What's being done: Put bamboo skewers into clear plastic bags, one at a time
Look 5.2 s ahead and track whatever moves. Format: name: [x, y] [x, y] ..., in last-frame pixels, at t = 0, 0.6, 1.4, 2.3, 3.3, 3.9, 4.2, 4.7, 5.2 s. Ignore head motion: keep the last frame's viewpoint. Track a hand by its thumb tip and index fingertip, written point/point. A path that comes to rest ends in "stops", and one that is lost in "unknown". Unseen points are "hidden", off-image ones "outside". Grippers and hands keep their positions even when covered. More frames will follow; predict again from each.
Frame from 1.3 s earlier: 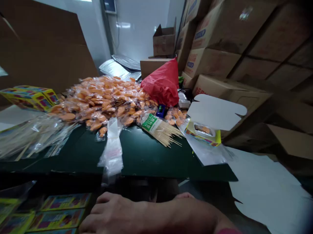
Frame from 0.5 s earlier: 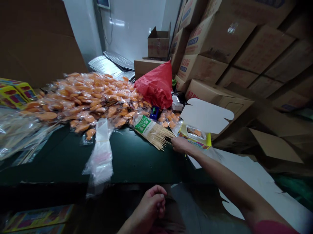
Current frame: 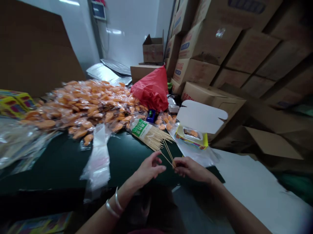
small bunch of bamboo skewers: [168, 155] [156, 159] [136, 164] [119, 213] [119, 177] [106, 172] [114, 169] [106, 173] hidden
narrow clear plastic bag: hidden hidden hidden [96, 187] [92, 169] [91, 169] [85, 165] [91, 171] [93, 177]
left hand: [166, 169]/[164, 157] [140, 164]/[145, 166] [74, 211]/[73, 211] [86, 200]/[86, 203] [90, 174]/[88, 172] [87, 177]/[87, 177] [75, 174]/[79, 175] [88, 179]/[90, 174] [92, 180]/[90, 172]
right hand: [177, 170]/[176, 173] [134, 156]/[132, 157] [135, 171]/[137, 178] [118, 214]/[116, 229] [123, 183]/[117, 178] [113, 171]/[113, 179] [120, 169]/[117, 177] [114, 174]/[104, 175] unknown

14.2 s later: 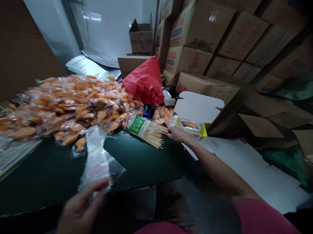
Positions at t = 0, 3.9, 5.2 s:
right hand: [168, 135]/[169, 136] [160, 154]/[157, 157] [121, 176]/[117, 181]

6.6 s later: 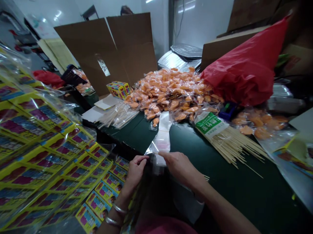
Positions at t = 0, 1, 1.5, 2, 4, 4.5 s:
small bunch of bamboo skewers: [177, 163] [162, 158] hidden hidden [281, 214] [269, 199]
narrow clear plastic bag: [152, 151] [159, 157] hidden hidden [294, 221] [279, 206]

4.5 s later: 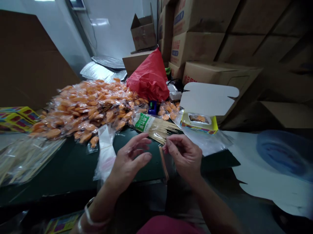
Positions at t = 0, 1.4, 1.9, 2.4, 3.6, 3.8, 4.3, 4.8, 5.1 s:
small bunch of bamboo skewers: hidden hidden hidden hidden [178, 141] [175, 143] [139, 151] [142, 150] [146, 159]
right hand: [167, 142]/[166, 141] [160, 163]/[160, 165] [165, 135]/[166, 135] [176, 134]/[177, 138] [188, 148]/[183, 155] [193, 148]/[188, 154] [187, 144]/[188, 149] [171, 138]/[159, 140] [146, 152]/[144, 153]

